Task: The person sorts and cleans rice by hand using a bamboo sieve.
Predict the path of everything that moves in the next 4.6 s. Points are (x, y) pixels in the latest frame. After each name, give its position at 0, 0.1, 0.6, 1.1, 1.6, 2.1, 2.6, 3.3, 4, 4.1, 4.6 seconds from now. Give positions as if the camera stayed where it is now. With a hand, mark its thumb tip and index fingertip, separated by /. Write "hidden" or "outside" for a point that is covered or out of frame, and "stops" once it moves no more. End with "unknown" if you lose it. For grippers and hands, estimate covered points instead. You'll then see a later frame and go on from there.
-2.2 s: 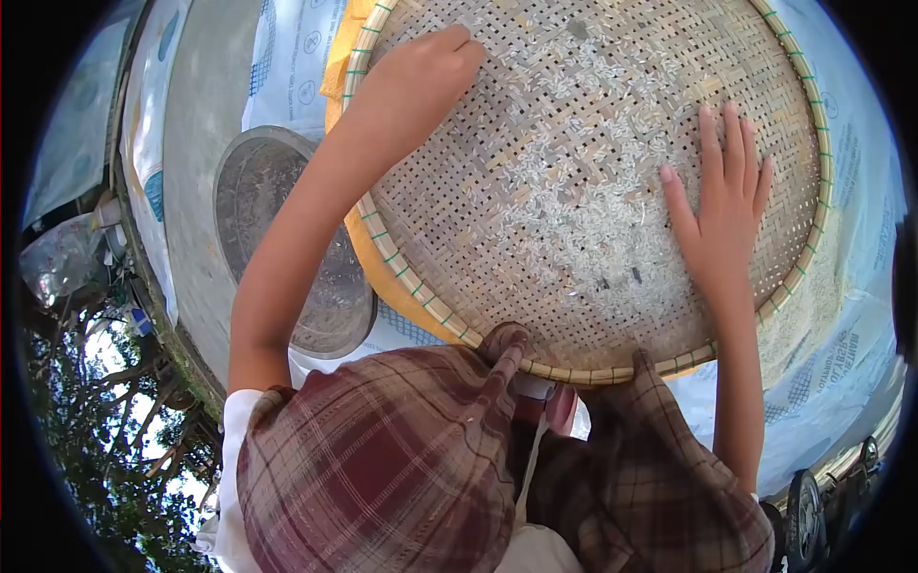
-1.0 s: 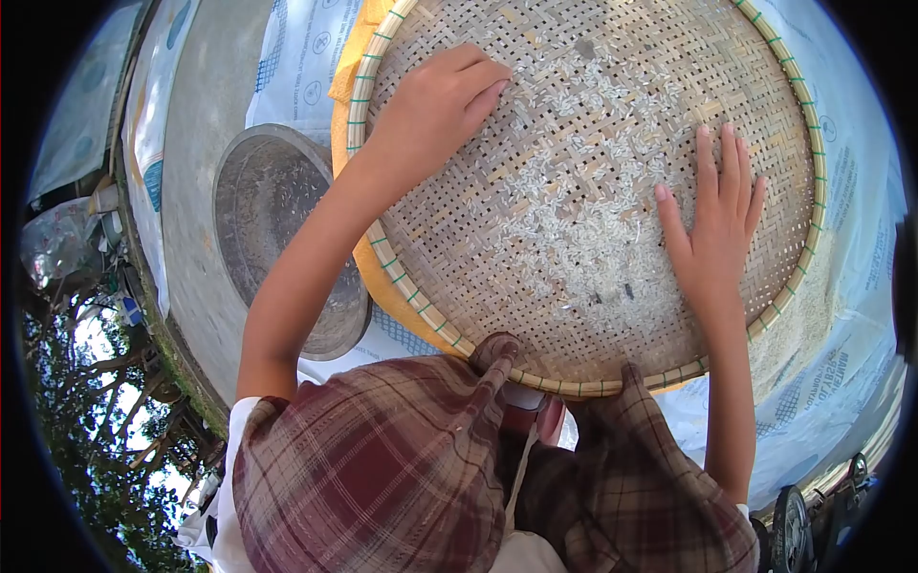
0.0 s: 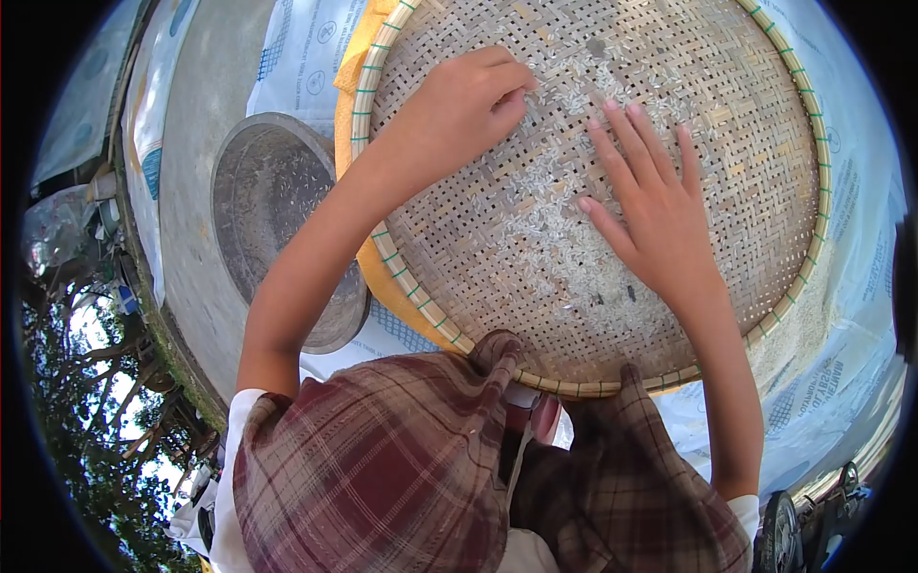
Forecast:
round woven bamboo sieve: (590, 160) (590, 160) (590, 160) (590, 160) (590, 160) (574, 147) (597, 160) (602, 149) (597, 156) (596, 165) (598, 157)
left hand: (522, 95)/(531, 84) (526, 99)/(536, 88) (530, 103)/(530, 97) (295, 154)/(295, 148) (370, 142)/(328, 108) (321, 137)/(305, 123) (356, 136)/(339, 115) (374, 126)/(359, 107) (368, 135)/(344, 101) (371, 142)/(352, 108) (465, 118)/(469, 86)
right hand: (594, 196)/(595, 122) (585, 205)/(593, 135) (607, 207)/(610, 135) (667, 227)/(686, 162) (756, 258)/(802, 242) (729, 314)/(730, 291) (768, 318)/(766, 303) (757, 310)/(756, 300) (770, 317)/(763, 306) (772, 322)/(763, 312) (751, 312)/(767, 311)

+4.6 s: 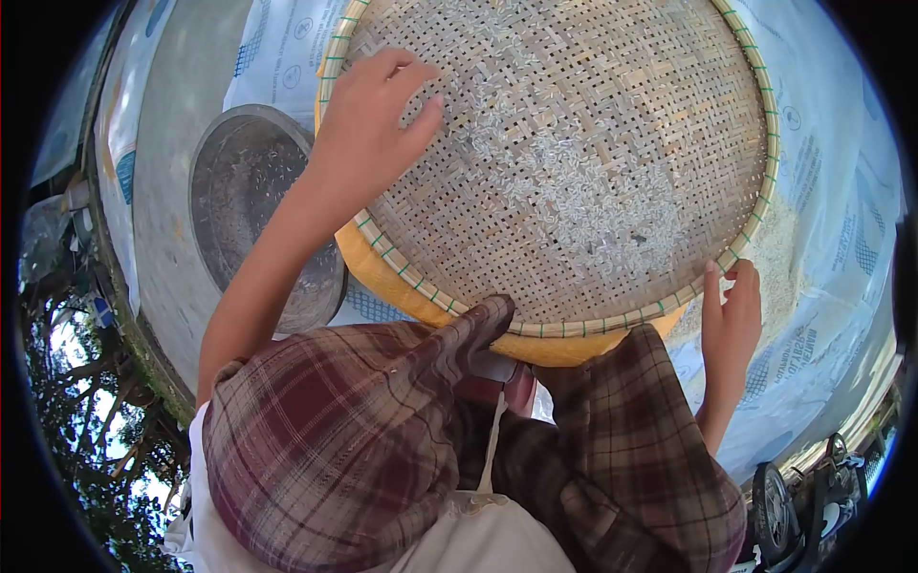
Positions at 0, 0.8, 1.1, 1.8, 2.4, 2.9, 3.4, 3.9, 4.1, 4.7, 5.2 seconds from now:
left hand: (433, 99)/(437, 72) (543, 132)/(549, 120) (541, 131)/(549, 119) (571, 134)/(580, 122) (578, 130)/(571, 132) (537, 138)/(548, 126) (540, 159)/(558, 145) (536, 154)/(538, 146) (503, 131)/(501, 119) (548, 177)/(550, 167) (592, 178)/(593, 165)
right hand: (710, 269)/(727, 269) (603, 181)/(620, 150) (595, 178)/(614, 148) (620, 174)/(638, 156) (611, 176)/(634, 156) (622, 179)/(628, 157) (599, 187)/(592, 157) (598, 181)/(603, 166) (597, 181)/(604, 165) (592, 182)/(606, 163) (613, 179)/(617, 169)

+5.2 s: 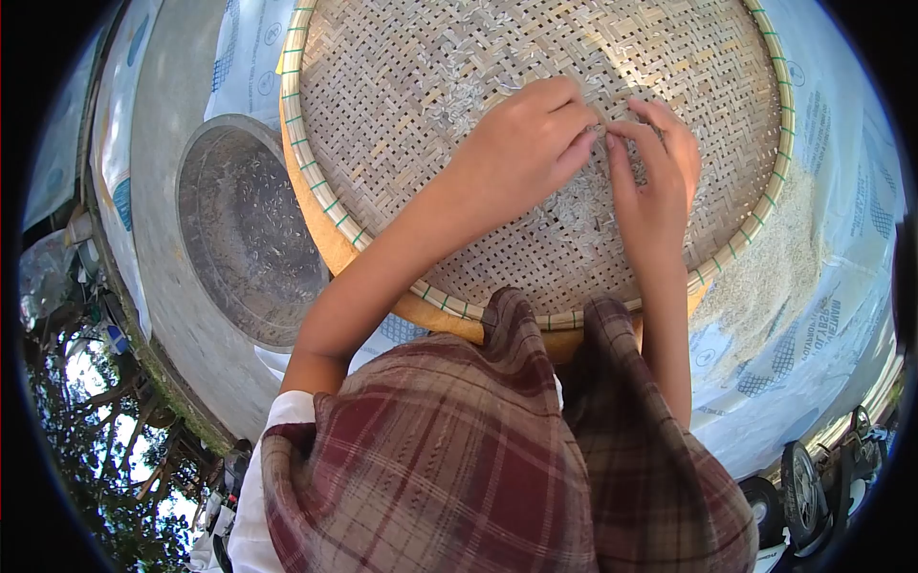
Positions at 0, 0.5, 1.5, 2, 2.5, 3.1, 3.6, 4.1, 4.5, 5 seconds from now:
left hand: (590, 141)/(589, 125) (592, 150)/(592, 141) (249, 166)/(258, 155) (433, 194)/(432, 172) (509, 208)/(520, 196) (514, 205)/(511, 197) (493, 174)/(501, 173) (479, 163)/(486, 151) (503, 162)/(500, 152) (504, 178)/(510, 162)
right hand: (614, 141)/(618, 129) (615, 142)/(624, 129) (614, 139)/(624, 130) (608, 148)/(623, 138) (599, 210)/(610, 201) (606, 216)/(612, 208) (613, 209)/(617, 199) (573, 228)/(579, 207) (550, 221)/(540, 199) (552, 222)/(548, 208)

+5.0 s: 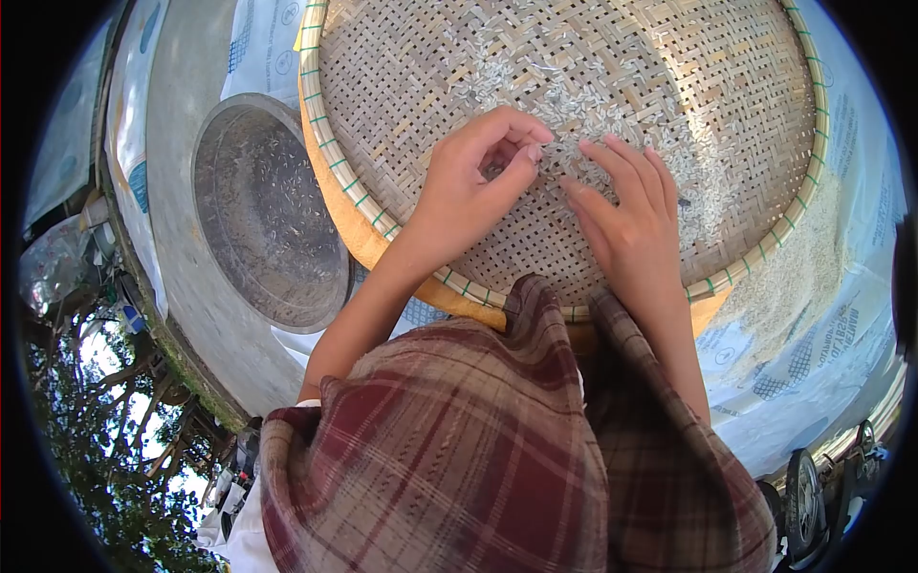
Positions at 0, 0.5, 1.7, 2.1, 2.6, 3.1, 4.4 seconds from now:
left hand: (536, 160)/(542, 144) (540, 197)/(552, 181) (540, 185)/(547, 171) (537, 169)/(566, 178) (537, 154)/(570, 145) (579, 185)/(595, 174) (515, 118)/(513, 97)
right hand: (583, 208)/(580, 194) (591, 202)/(587, 184) (591, 191)/(595, 185) (636, 166)/(642, 158) (631, 166)/(640, 152) (698, 172)/(676, 141) (663, 166)/(667, 148)

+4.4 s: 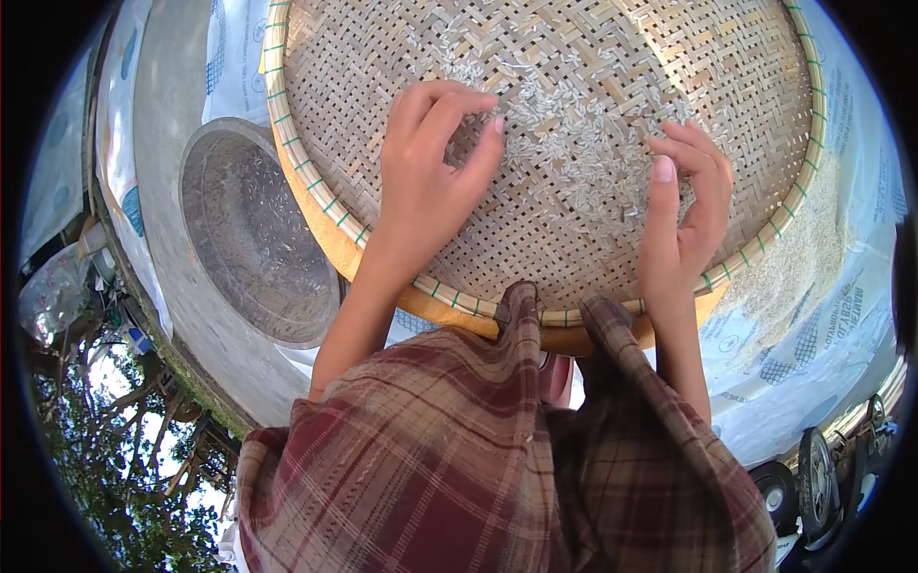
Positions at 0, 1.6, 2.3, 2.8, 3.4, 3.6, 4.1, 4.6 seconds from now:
left hand: (487, 123)/(482, 102) (501, 181)/(499, 169) (499, 155)/(497, 144) (506, 165)/(501, 157) (273, 220)/(263, 194) (362, 161)/(353, 123) (607, 200)/(623, 188) (602, 183)/(609, 167)
right hand: (650, 164)/(653, 143) (586, 175)/(589, 149) (584, 175)/(592, 151) (584, 174)/(592, 151) (682, 170)/(691, 154) (686, 162)/(718, 133) (653, 180)/(710, 114) (648, 191)/(698, 113)

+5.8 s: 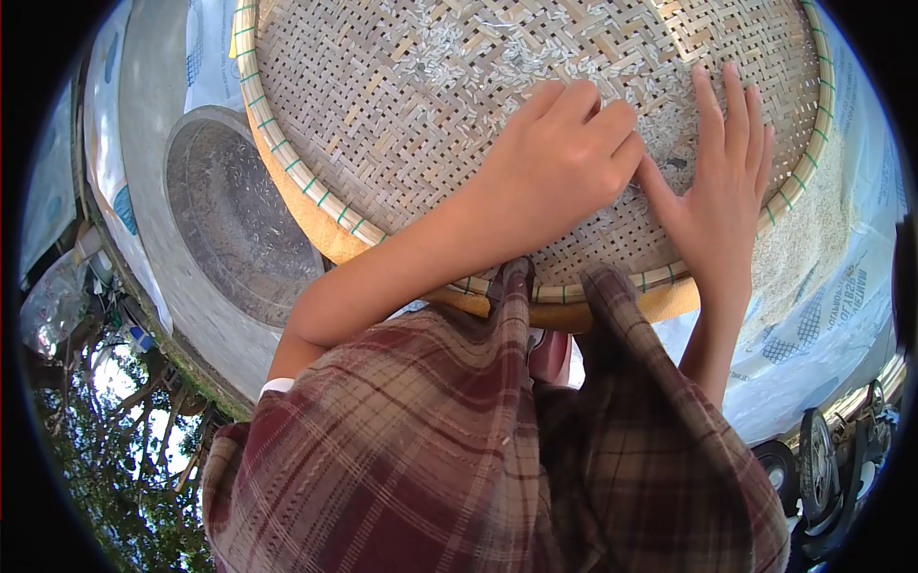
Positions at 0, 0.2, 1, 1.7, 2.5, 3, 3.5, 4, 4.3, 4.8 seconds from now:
left hand: (604, 158)/(614, 146) (603, 148)/(610, 137) (616, 182)/(620, 157) (553, 135)/(544, 120) (539, 157)/(545, 142) (541, 161)/(543, 148) (584, 195)/(588, 95) (582, 191)/(586, 93) unknown
right hand: (651, 150)/(697, 68) (645, 146)/(698, 69) (652, 167)/(713, 82) (635, 176)/(717, 94) unknown

